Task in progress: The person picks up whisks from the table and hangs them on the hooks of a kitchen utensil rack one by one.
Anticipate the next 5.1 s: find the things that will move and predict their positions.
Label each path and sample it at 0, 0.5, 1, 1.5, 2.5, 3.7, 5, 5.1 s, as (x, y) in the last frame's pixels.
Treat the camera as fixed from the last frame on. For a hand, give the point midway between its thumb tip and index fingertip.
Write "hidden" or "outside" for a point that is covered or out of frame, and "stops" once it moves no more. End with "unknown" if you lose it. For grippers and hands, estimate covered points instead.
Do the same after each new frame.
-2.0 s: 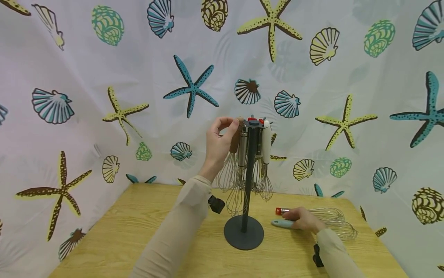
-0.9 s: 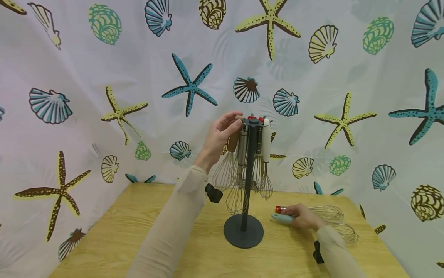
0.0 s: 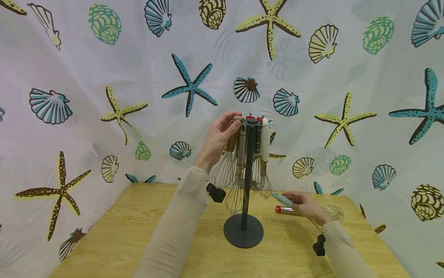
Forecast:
whisk with light blue handle: (306, 214) (303, 207) (294, 199) (289, 190) (284, 173) (280, 165) (272, 167) (271, 167)
right hand: (268, 192) (269, 185) (266, 175) (263, 165) (264, 148) (262, 138) (255, 141) (254, 143)

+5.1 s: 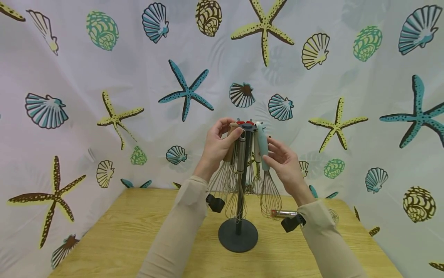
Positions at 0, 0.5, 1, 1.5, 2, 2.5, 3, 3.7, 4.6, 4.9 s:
whisk with light blue handle: (266, 171) (262, 170) (257, 170) stops
right hand: (250, 146) (247, 146) (245, 148) (248, 156) (250, 165) (254, 175) (258, 181) (265, 193) (270, 204) (270, 206)

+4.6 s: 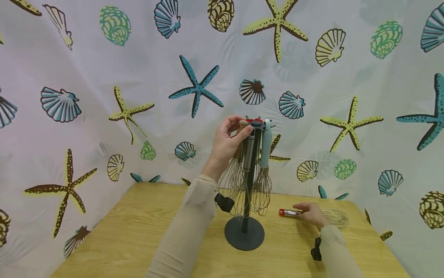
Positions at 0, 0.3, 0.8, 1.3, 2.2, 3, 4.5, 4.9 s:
steel whisk with red cap: (314, 216) (314, 217) (314, 220) (316, 225) (317, 227) (312, 218) (298, 192) (292, 184)
right hand: (277, 203) (277, 205) (277, 210) (275, 212) (274, 213) (271, 201) (271, 167) (268, 160)

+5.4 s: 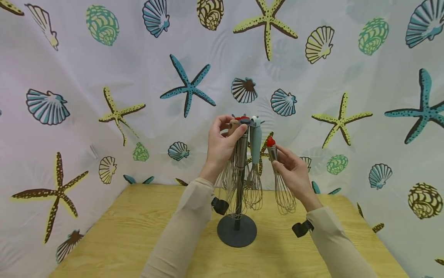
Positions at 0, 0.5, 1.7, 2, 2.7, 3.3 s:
steel whisk with red cap: (278, 175) (274, 169) (268, 166) (263, 168) (257, 168) (256, 168)
right hand: (258, 152) (256, 146) (248, 141) (244, 143) (242, 143) (240, 144)

